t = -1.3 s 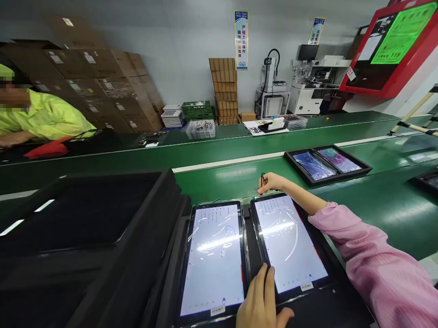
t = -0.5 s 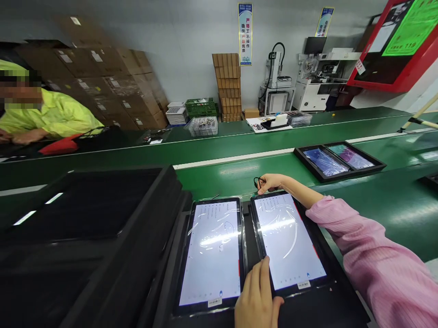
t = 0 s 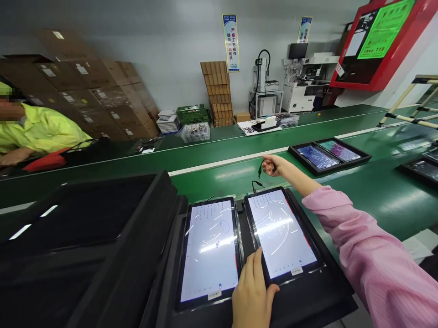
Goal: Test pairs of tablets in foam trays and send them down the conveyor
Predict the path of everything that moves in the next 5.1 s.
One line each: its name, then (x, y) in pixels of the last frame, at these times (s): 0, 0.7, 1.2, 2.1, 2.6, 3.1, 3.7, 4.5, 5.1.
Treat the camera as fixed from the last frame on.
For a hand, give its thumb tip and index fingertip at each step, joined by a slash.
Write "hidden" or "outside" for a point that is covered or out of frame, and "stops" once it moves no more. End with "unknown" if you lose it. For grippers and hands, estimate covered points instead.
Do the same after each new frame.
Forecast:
black adapter cable with silver USB drive: (262, 167) (208, 184) (207, 207) (240, 197) (241, 206) (242, 206) (231, 199) (243, 209) (234, 201)
left hand: (262, 282)/(261, 249) (205, 296)/(187, 278) (186, 274)/(180, 254) (205, 285)/(185, 264) (219, 294)/(183, 271) (217, 297)/(176, 275) (216, 297)/(178, 273) (215, 278)/(187, 245) (194, 266)/(189, 253)
right hand: (255, 157)/(264, 163) (190, 194)/(199, 189) (181, 232)/(200, 210) (196, 190)/(202, 197) (197, 199)/(208, 201) (201, 199)/(210, 202) (194, 206)/(206, 202) (200, 197)/(203, 198) (272, 251)/(262, 238)

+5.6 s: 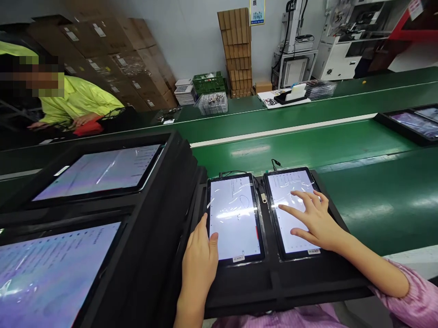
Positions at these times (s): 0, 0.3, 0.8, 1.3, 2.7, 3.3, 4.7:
left hand: (212, 230)/(206, 215) (215, 229)/(208, 213) (214, 229)/(203, 213) (214, 241)/(221, 221) (223, 223)/(208, 202) (217, 224)/(201, 211) (213, 234)/(206, 214)
right hand: (287, 228)/(279, 205) (290, 227)/(281, 204) (283, 234)/(276, 212) (334, 212)/(307, 199) (305, 208)/(301, 192) (320, 189)/(314, 185) (354, 206)/(323, 189)

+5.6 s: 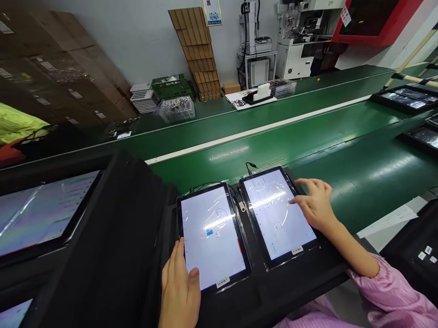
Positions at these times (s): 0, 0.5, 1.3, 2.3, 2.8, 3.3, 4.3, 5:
left hand: (191, 265)/(180, 240) (191, 268)/(182, 241) (194, 267)/(182, 239) (196, 265)/(186, 241) (198, 266)/(186, 241) (197, 267)/(184, 242) (192, 266)/(191, 241) (197, 266)/(186, 240)
right hand: (296, 196)/(289, 204) (300, 213)/(283, 205) (281, 233)/(266, 214) stops

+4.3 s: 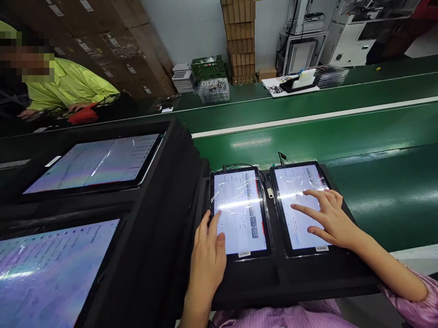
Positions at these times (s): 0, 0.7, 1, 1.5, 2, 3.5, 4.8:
left hand: (220, 231)/(219, 211) (225, 232)/(216, 209) (226, 232)/(216, 209) (225, 232)/(214, 209) (229, 232)/(220, 209) (228, 233)/(217, 210) (228, 234)/(211, 209)
right hand: (306, 229)/(291, 205) (305, 228)/(291, 206) (305, 227)/(292, 205) (308, 225)/(294, 203) (311, 217)/(297, 200) (304, 223)/(292, 204) (311, 219)/(298, 197)

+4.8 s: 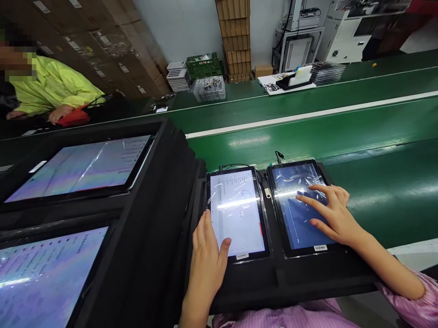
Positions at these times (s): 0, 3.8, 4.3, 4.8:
left hand: (226, 237)/(207, 211) (233, 256)/(205, 221) (225, 241)/(208, 213) (234, 260)/(207, 224)

